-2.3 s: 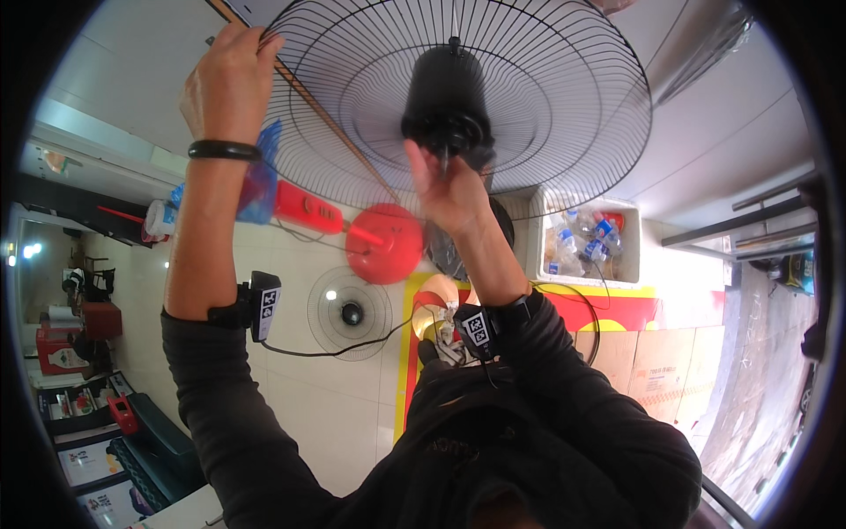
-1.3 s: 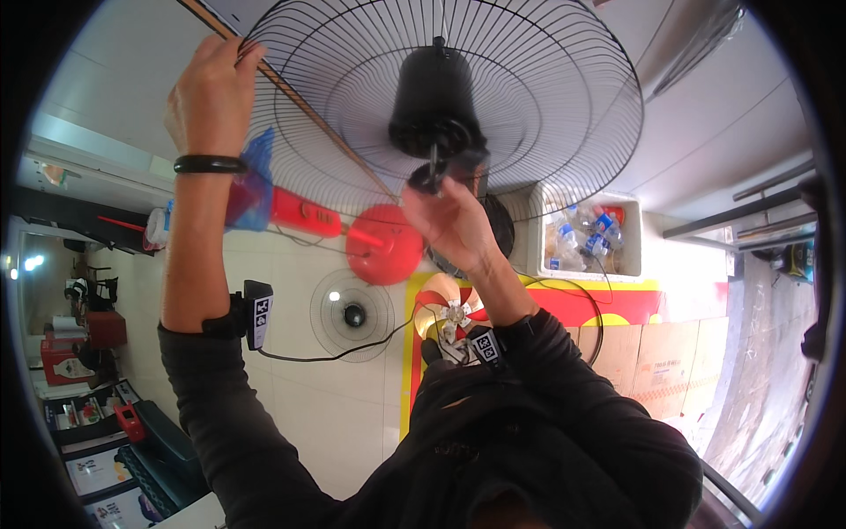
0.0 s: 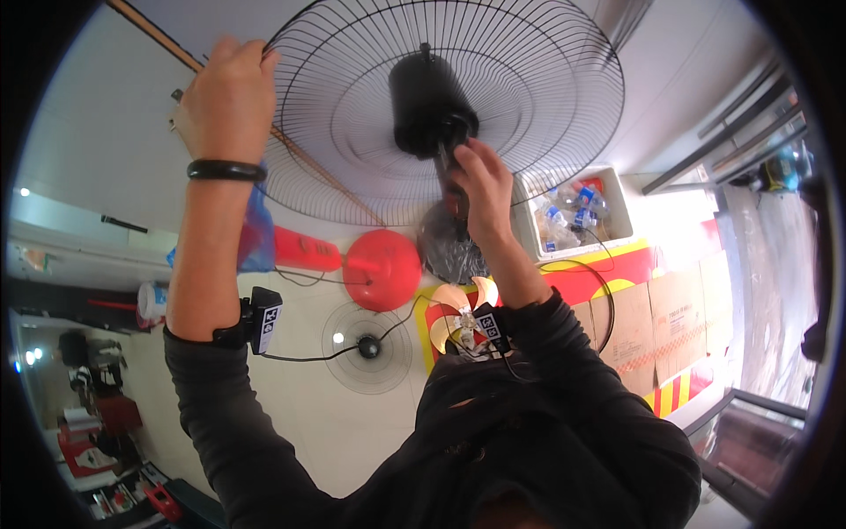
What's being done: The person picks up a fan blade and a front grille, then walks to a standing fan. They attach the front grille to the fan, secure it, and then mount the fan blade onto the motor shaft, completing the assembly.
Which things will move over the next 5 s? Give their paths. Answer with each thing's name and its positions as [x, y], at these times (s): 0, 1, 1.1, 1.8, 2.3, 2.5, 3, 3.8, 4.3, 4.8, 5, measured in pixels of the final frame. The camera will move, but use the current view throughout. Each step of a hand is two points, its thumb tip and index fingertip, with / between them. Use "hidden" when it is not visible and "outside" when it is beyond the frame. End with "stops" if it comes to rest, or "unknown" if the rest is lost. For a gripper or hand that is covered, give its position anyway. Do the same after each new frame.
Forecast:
black wire fan grille: [439, 106] [437, 134] [438, 133] [445, 132] [449, 130] [453, 133] [462, 127] [442, 137] [429, 138] [404, 138] [400, 137]
left hand: [270, 53]/[258, 53] [297, 44]/[284, 47] [297, 45]/[284, 48] [306, 54]/[320, 31] [303, 51]/[300, 37] [300, 57]/[290, 43] [362, 42]/[354, 15] [331, 40]/[333, 19] [334, 37]/[336, 16] [330, 41]/[339, 28] [330, 39]/[339, 27]
right hand: [468, 156]/[464, 145] [445, 157]/[480, 157] [445, 157]/[481, 156] [454, 143]/[468, 157] [448, 148]/[478, 159] [445, 152]/[477, 161] [435, 154]/[470, 156] [447, 157]/[473, 164] [448, 153]/[467, 160] [453, 155]/[463, 161] [464, 152]/[468, 163]

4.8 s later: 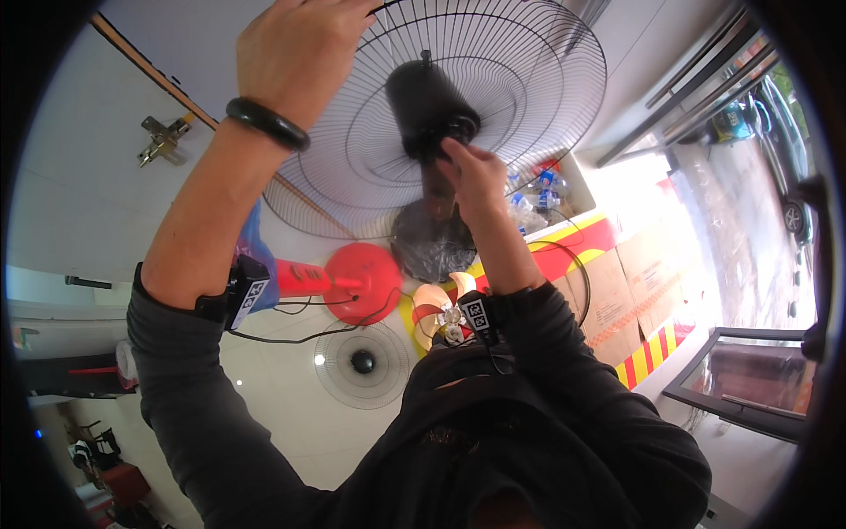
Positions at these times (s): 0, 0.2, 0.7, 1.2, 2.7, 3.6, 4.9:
black plastic locking nut: [456, 132] [455, 131] [454, 133] [453, 132] [449, 129] [449, 132] [439, 130]
left hand: [361, 22]/[371, 10] [365, 18]/[373, 8] [362, 18]/[372, 6] [363, 19]/[371, 7] [353, 22]/[362, 8] [355, 21]/[366, 7] [343, 22]/[348, 5]
right hand: [447, 140]/[452, 146] [456, 136]/[457, 148] [469, 136]/[449, 147] [445, 137]/[465, 147] [479, 132]/[455, 157] [473, 129]/[471, 142] [435, 149]/[422, 145]

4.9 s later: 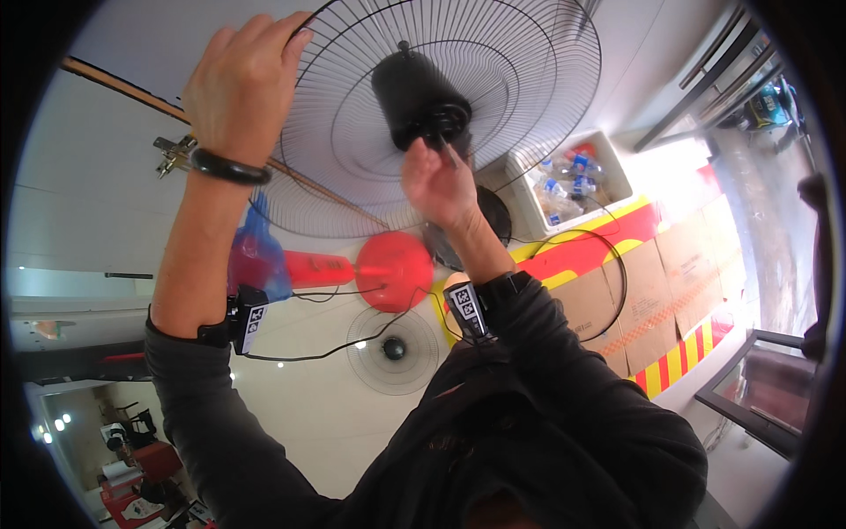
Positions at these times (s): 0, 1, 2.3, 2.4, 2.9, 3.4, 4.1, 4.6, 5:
black wire fan grille: [428, 106] [429, 104] [425, 107] [425, 107] [425, 107] [423, 110] [418, 108] [468, 160] [468, 160]
black plastic locking nut: [446, 123] [449, 124] [445, 135] [443, 134] [447, 137] [446, 134] [443, 131] [435, 144] [435, 144]
left hand: [300, 36]/[300, 17] [305, 42]/[308, 21] [379, 300]/[377, 289] [384, 301]/[383, 290] [278, 230]/[236, 219] [239, 175]/[236, 155] [241, 168]/[242, 148] [227, 239]/[198, 226] [422, 316]/[417, 312]
right hand: [444, 143]/[425, 142] [454, 119]/[449, 159] [461, 142]/[421, 159] [459, 143]/[421, 160] [459, 140]/[424, 153] [457, 147]/[419, 157] [455, 144]/[421, 146] [467, 196]/[432, 221] [550, 257]/[547, 269]

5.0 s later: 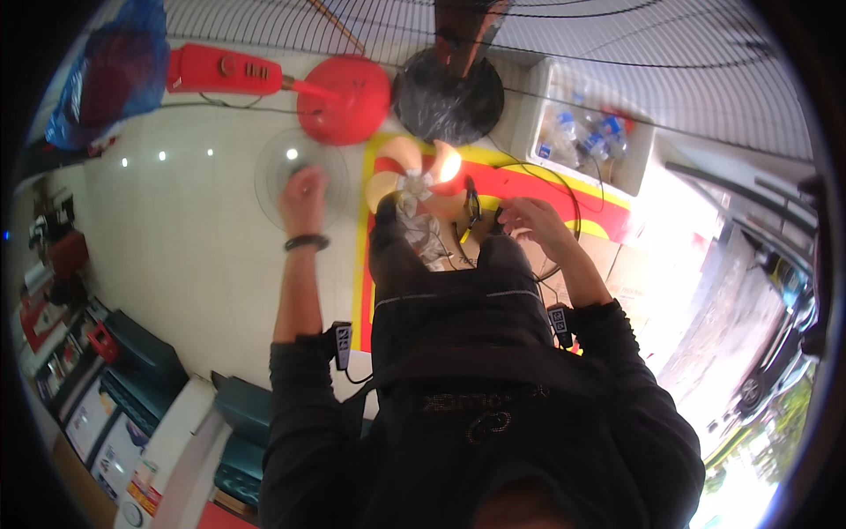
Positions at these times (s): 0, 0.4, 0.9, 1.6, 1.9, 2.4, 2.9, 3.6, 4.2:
orange five-bladed fan blade: [416, 185] [416, 185] [393, 196] [329, 224] [276, 300] [251, 314] [346, 370] [504, 225] outside
left hand: [321, 176]/[318, 168] [391, 216]/[391, 210] [386, 213]/[384, 210] [349, 248]/[340, 234] [320, 274]/[310, 265] [241, 320]/[230, 310] [342, 252]/[315, 175] [363, 165]/[358, 113] [369, 84]/[368, 55]
right hand: [517, 199]/[504, 207] [468, 235]/[464, 239] [469, 246]/[466, 249] [404, 250]/[389, 238] [362, 276]/[345, 244] [328, 282]/[315, 239] [442, 305]/[417, 254] [529, 276]/[546, 198] [533, 203]/[555, 127]

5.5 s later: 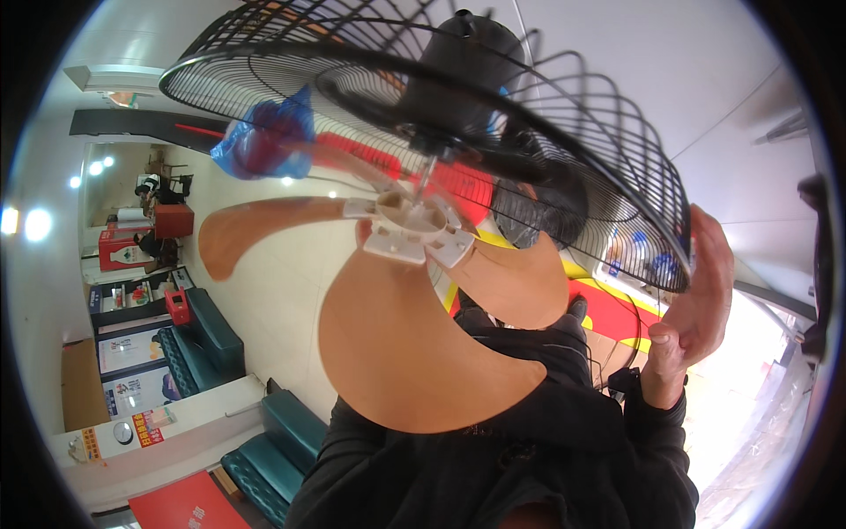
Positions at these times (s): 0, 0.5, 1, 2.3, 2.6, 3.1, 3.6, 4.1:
black wire fan grille: [436, 122] [451, 125] [453, 127] [440, 124] [440, 118] stops
left hand: [367, 206]/[383, 186] [375, 233]/[396, 206] [374, 244]/[407, 220] [433, 244]/[398, 216] [419, 247]/[385, 220] [379, 245]/[391, 229] [385, 223]/[413, 210] [382, 223]/[417, 212]
right hand: [647, 331]/[697, 224] [656, 328]/[719, 218] [643, 340]/[712, 235] [645, 339]/[691, 232] [642, 333]/[686, 228] [638, 330]/[677, 232] stops

